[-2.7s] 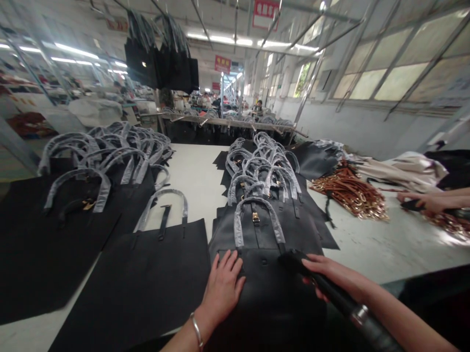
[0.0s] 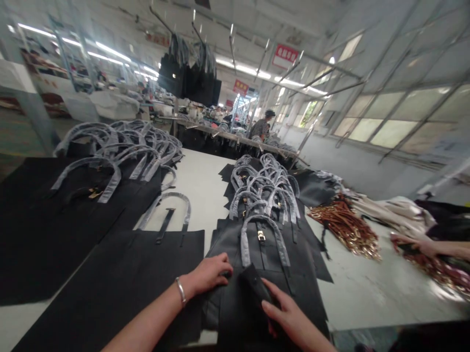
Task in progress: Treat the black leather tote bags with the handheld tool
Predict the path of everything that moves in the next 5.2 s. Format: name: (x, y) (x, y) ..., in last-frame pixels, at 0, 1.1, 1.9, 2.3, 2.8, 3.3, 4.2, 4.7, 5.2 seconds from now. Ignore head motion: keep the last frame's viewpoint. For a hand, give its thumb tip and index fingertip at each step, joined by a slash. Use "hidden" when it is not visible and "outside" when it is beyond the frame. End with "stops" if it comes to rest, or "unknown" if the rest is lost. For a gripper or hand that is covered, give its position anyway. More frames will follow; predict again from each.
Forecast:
black handheld tool with hose: (264, 301) (266, 297) (261, 298) (252, 289) (257, 289) (294, 275) outside outside outside
black leather tote panel with gold clasp: (264, 303) (264, 303) (264, 303) (264, 303) (264, 303) (264, 303) (247, 312) (260, 296) (248, 271)
left hand: (227, 282)/(232, 276) (229, 273)/(228, 274) (228, 307)/(228, 300) (227, 313)/(229, 304) (228, 311)/(228, 306) (230, 294)/(228, 290) (217, 248)/(211, 251) (227, 238)/(219, 238) (277, 221)/(266, 221)
right hand: (263, 299)/(261, 278) (265, 301)/(265, 280) (261, 303)/(261, 283) (234, 271)/(236, 280) (232, 268)/(236, 277) (281, 250)/(279, 249) (350, 348)/(340, 337) (340, 331)/(332, 320) (343, 333)/(335, 323)

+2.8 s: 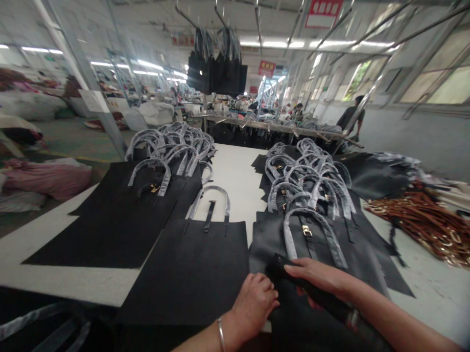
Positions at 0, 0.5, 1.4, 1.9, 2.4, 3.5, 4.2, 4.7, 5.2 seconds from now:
black handheld tool with hose: (312, 290) (363, 283) outside outside outside (390, 346) (378, 320) (354, 317) (357, 325)
black leather tote panel with gold clasp: (319, 298) (319, 298) (298, 310) (315, 298) (306, 272) (313, 315) (305, 294) (306, 319) (308, 317)
left hand: (278, 305)/(278, 300) (279, 289)/(275, 284) (259, 240)/(254, 243) (272, 232)/(262, 232) (339, 218)/(321, 217) (302, 301)/(304, 278) (298, 273)/(292, 250) (294, 271)/(293, 263) (296, 272)/(296, 267)
right hand: (281, 264)/(285, 273) (342, 252)/(335, 249) outside outside/(419, 344) outside/(423, 348) (360, 309)/(346, 302) (373, 308)/(362, 292) (362, 324)/(345, 299) (335, 295)/(322, 290)

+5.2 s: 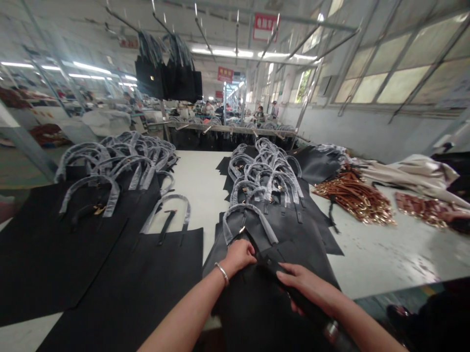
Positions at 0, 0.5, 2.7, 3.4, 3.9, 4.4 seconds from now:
black handheld tool with hose: (294, 291) (293, 287) (275, 274) (265, 267) (279, 272) (292, 277)
black leather tote panel with gold clasp: (264, 298) (268, 304) (263, 296) (364, 306) (364, 306) outside
left hand: (254, 261)/(255, 256) (242, 288)/(248, 282) (231, 248)/(235, 254) unknown
right hand: (277, 272)/(271, 270) (279, 272)/(277, 259) (275, 289)/(279, 264) (277, 288)/(275, 281) unknown

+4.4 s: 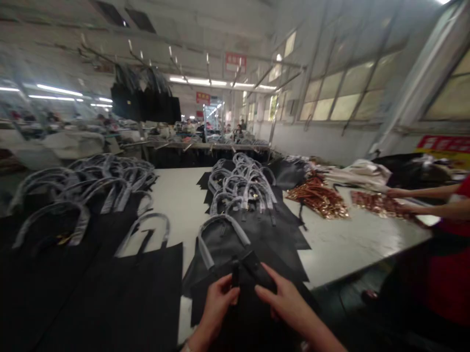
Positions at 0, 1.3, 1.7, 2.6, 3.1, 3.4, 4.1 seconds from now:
black handheld tool with hose: (261, 277) hidden (281, 266) (290, 269) (304, 273) (296, 254) (287, 262)
black leather tote panel with gold clasp: (239, 308) (227, 282) (185, 294) (105, 317) stops
black leather tote panel with gold clasp: hidden hidden (249, 264) (251, 265) (248, 282) stops
left hand: (242, 295)/(241, 278) (215, 265)/(210, 253) unknown

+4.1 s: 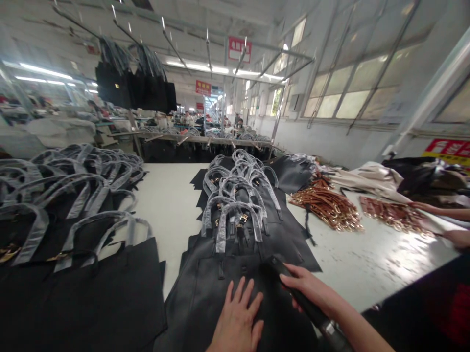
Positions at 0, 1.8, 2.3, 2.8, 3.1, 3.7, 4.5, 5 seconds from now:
black handheld tool with hose: (300, 295) (219, 276) (226, 279) (227, 280) (223, 284) (228, 291) (277, 291) (269, 281)
black leather tote panel with gold clasp: (246, 303) (246, 303) (238, 301) (235, 305) (232, 308) (232, 310) (242, 298) (243, 300)
left hand: (259, 323)/(265, 294) (265, 320)/(262, 289) (199, 277)/(194, 264) (200, 271)/(202, 264) (199, 273)/(202, 266) (202, 276)/(203, 269) (247, 244)/(249, 231) (241, 235)/(236, 232)
right hand: (279, 272)/(276, 267) (197, 272)/(199, 273) (208, 273)/(211, 260) (207, 274)/(210, 261) (205, 276)/(209, 262) (211, 282)/(215, 266) (277, 301)/(277, 281) (266, 291)/(267, 268)

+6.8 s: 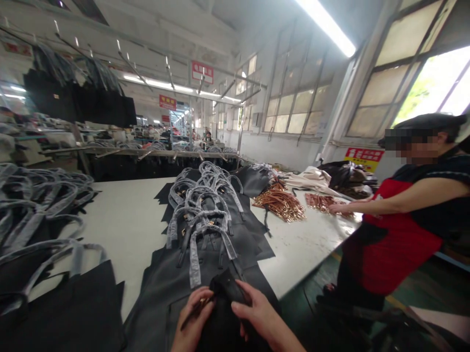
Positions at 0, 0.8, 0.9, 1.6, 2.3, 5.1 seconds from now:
black handheld tool with hose: (239, 305) (243, 322) (243, 320) (251, 309) (199, 327) (271, 330)
black leather tote panel with gold clasp: (224, 318) (221, 344) (221, 345) (217, 348) (218, 337) (220, 323)
left hand: (214, 300)/(209, 295) (222, 312)/(212, 298) (222, 311)/(212, 296) (178, 318)/(175, 301) (171, 320)/(171, 316) (201, 321)/(203, 304)
right hand: (233, 301)/(234, 279) (236, 328)/(236, 303) (236, 315)/(239, 293) (243, 311)/(247, 288) (183, 328)/(191, 299) (267, 349)/(261, 310)

